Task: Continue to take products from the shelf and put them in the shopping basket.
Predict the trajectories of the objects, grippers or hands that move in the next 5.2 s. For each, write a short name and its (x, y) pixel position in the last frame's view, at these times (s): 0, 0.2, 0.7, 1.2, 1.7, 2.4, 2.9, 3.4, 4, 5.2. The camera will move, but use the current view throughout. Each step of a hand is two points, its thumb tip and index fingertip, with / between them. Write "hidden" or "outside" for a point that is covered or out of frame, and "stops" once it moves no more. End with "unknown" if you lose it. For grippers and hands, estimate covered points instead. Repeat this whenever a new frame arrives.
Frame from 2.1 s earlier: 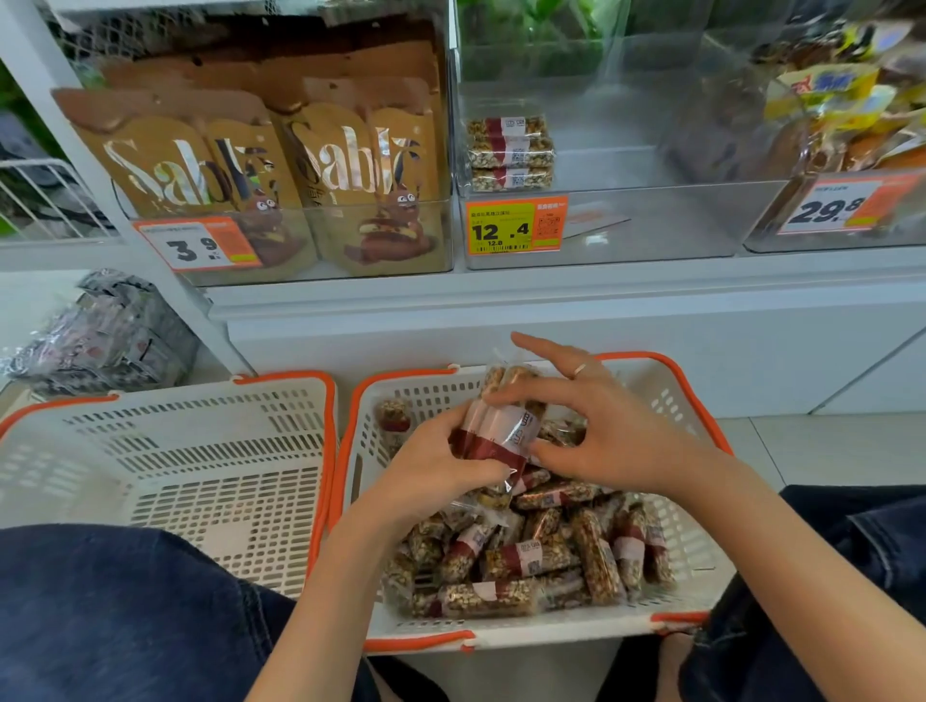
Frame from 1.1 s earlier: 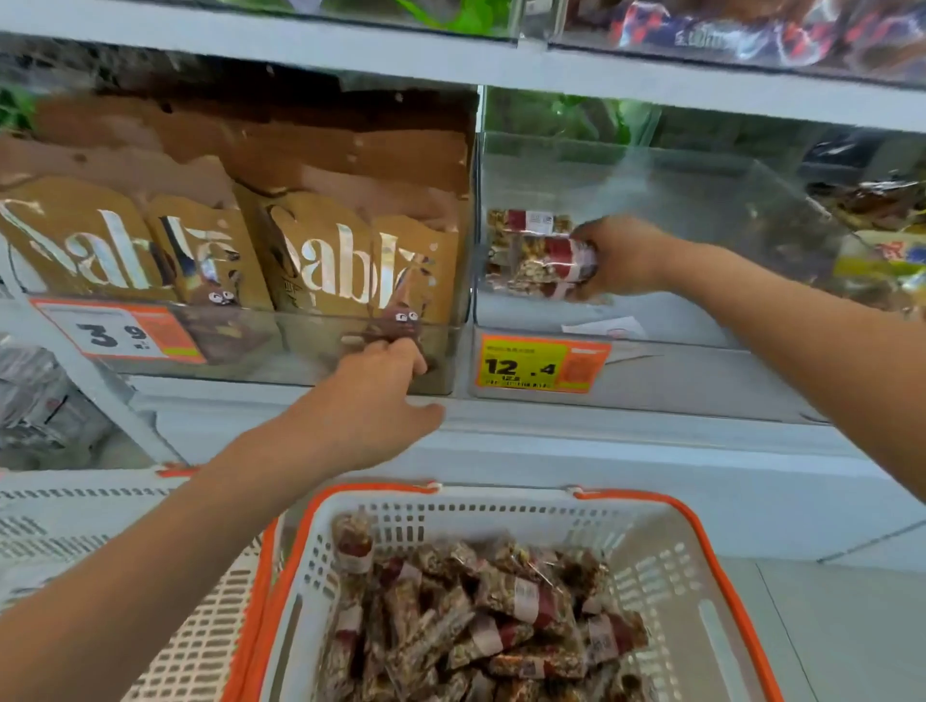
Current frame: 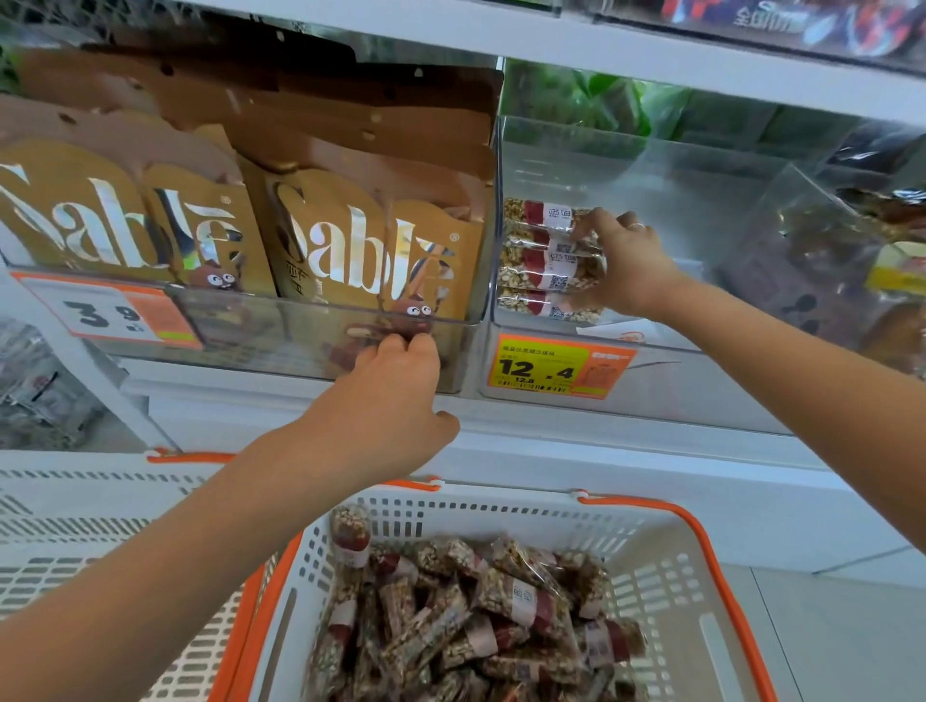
pair of wrapped snack bars: hidden hidden (472, 625) (473, 611) (474, 614) outside (529, 678) (565, 701) (719, 237) (541, 297)
left hand: (456, 402)/(437, 361) (453, 404)/(437, 362) (396, 579)/(391, 541) (434, 681)/(408, 614) (424, 619)/(440, 603) outside/(531, 653) outside/(499, 596) outside/(526, 603) (403, 431)/(412, 371) (463, 390)/(478, 372)
right hand: (561, 304)/(576, 234) (587, 292)/(613, 231) (527, 607)/(503, 565) (525, 650)/(532, 590) (489, 645)/(519, 598) (569, 682)/(531, 655) outside/(519, 650) outside/(531, 654) (675, 292)/(690, 240) (552, 329)/(547, 274)

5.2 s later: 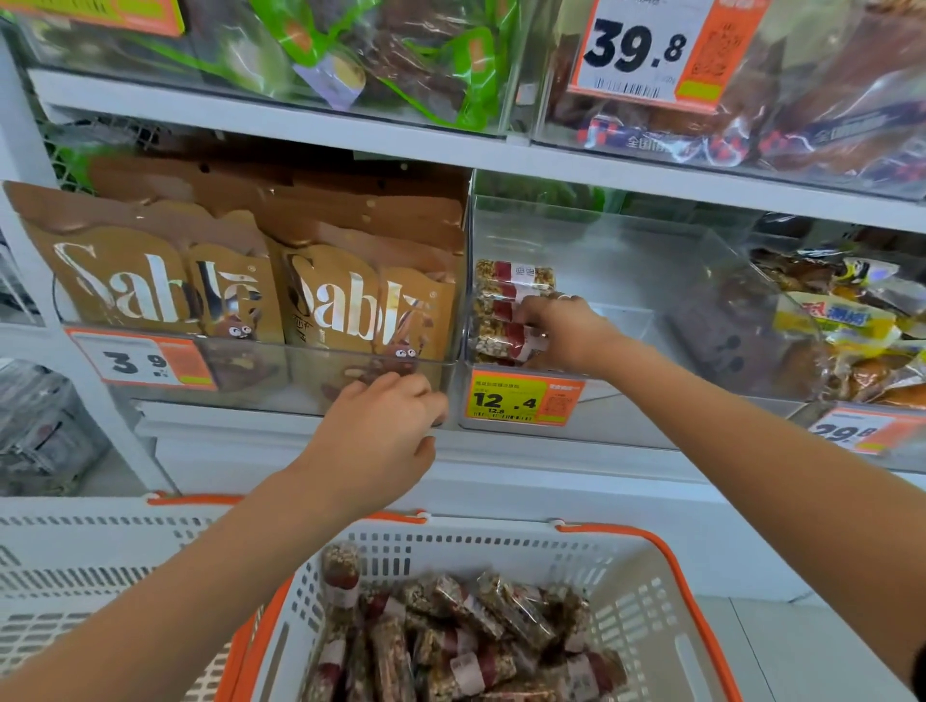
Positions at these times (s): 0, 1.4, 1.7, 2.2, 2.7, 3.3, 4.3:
pair of wrapped snack bars: hidden (429, 668) (450, 648) (415, 634) (448, 652) (589, 441) (526, 351)
left hand: (443, 418)/(456, 403) (437, 691)/(377, 654) (421, 688)/(437, 684) (477, 670)/(430, 604) outside/(439, 620) (524, 577)/(485, 403) (445, 471)/(455, 443)
right hand: (521, 368)/(515, 322) (481, 673)/(467, 639) (474, 669)/(467, 612) outside/(442, 629) outside/(475, 615) (556, 468)/(581, 424) (525, 376)/(502, 338)

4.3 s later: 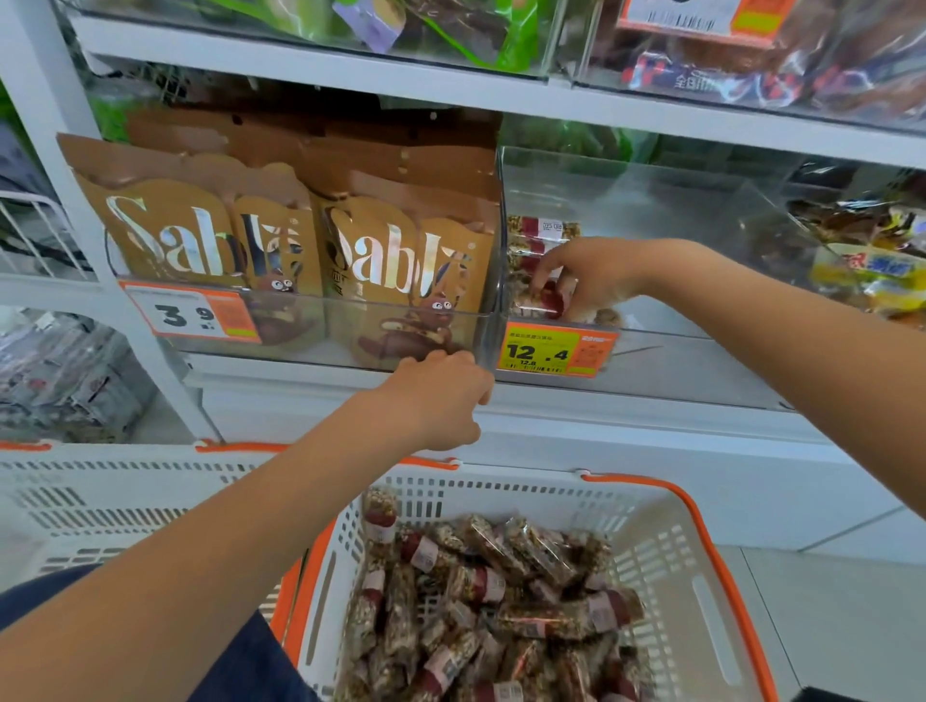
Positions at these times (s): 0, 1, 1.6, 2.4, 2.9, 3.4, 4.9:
pair of wrapped snack bars: (557, 305) (566, 327) stops
pair of wrapped snack bars: hidden hidden (491, 629) (515, 580) (489, 584) (512, 581) (644, 239)
left hand: (480, 418)/(488, 393) (485, 479)/(492, 449) (453, 693)/(425, 645) (503, 598)/(505, 575) (459, 570)/(457, 562) (513, 580)/(521, 549) (518, 360)/(526, 335)
right hand: (557, 329)/(532, 292) (608, 378)/(613, 376) (556, 648)/(555, 593) (555, 602)/(532, 593) (550, 620)/(542, 594) (538, 624)/(546, 630) (647, 262)/(656, 243)

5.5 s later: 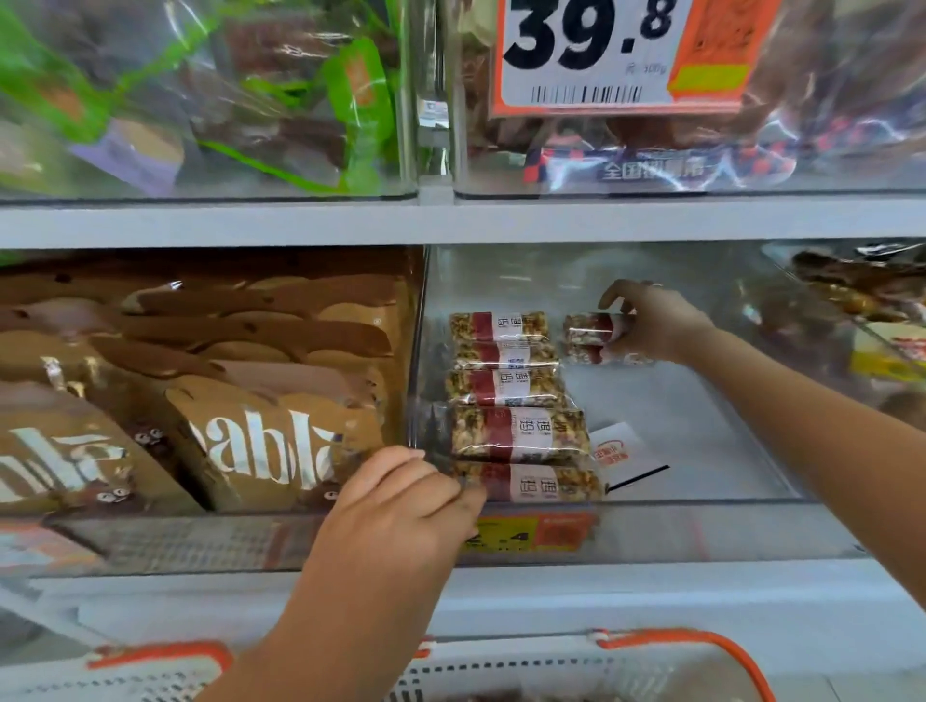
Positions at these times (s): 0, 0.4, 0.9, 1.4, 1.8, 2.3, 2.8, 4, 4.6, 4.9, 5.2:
pair of wrapped snack bars: hidden hidden hidden hidden hidden outside outside (672, 460) (606, 363) stops
left hand: (456, 516)/(474, 495) (454, 530)/(472, 499) (458, 528)/(474, 499) (460, 539)/(469, 498) outside/(447, 646) outside outside outside/(453, 597) (452, 525)/(453, 531) (454, 520)/(461, 519) (456, 529)/(466, 526)
right hand: (599, 361)/(602, 313) (613, 345)/(618, 297) (616, 340)/(615, 303) (637, 378)/(645, 346) outside outside outside (685, 525)/(665, 444) (622, 378)/(618, 354) (625, 371)/(624, 319) (628, 386)/(627, 328)

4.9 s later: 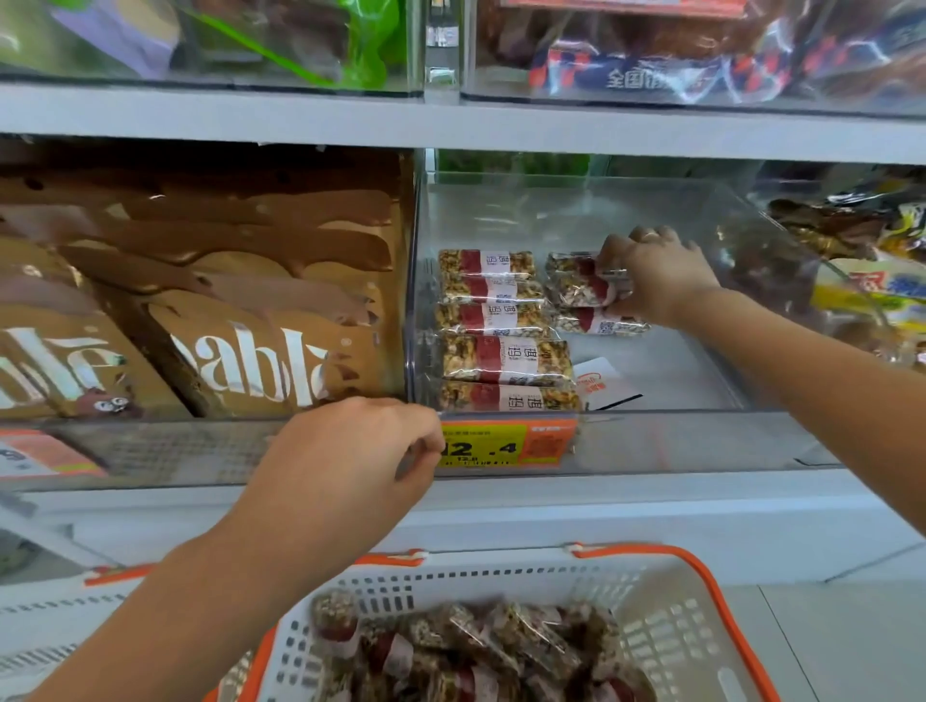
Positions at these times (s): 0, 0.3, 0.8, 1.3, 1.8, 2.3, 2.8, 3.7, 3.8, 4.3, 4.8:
pair of wrapped snack bars: hidden hidden hidden outside outside outside outside (787, 621) (861, 426) (625, 318) (607, 326)
left hand: (449, 426)/(454, 428) (450, 434)/(459, 433) (459, 584)/(457, 557) outside outside outside outside outside/(487, 594) (425, 626)/(450, 511) (428, 483)/(433, 435) (426, 493)/(423, 455)
right hand: (606, 309)/(607, 260) (608, 324)/(609, 269) (662, 427)/(703, 430) outside outside outside outside (709, 620)/(719, 549) (770, 456)/(789, 379) (620, 352)/(617, 300) (597, 355)/(593, 304)

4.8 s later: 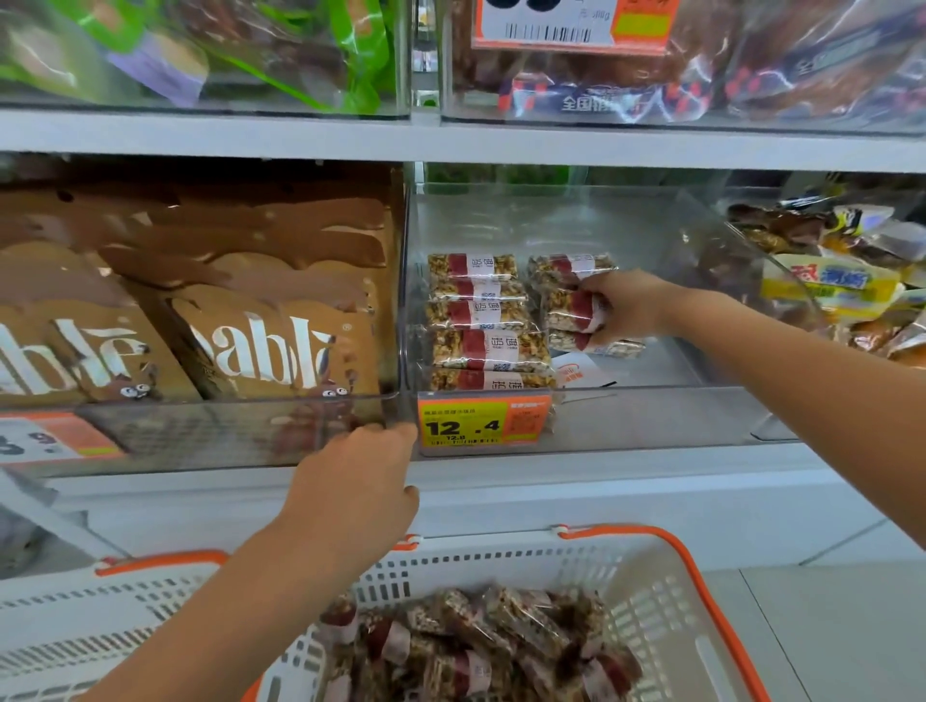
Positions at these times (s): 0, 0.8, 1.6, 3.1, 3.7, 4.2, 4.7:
pair of wrapped snack bars: (582, 318) (595, 325) hidden (601, 337) stops
pair of wrapped snack bars: hidden hidden outside outside outside outside (675, 296)
left hand: (419, 468)/(416, 436) (413, 497)/(423, 446) outside outside/(464, 664) outside/(461, 670) outside/(468, 666) (402, 502)/(398, 431)
right hand: (575, 346)/(570, 301) (600, 334)/(632, 291) outside/(570, 665) outside outside outside (705, 359)/(708, 310)

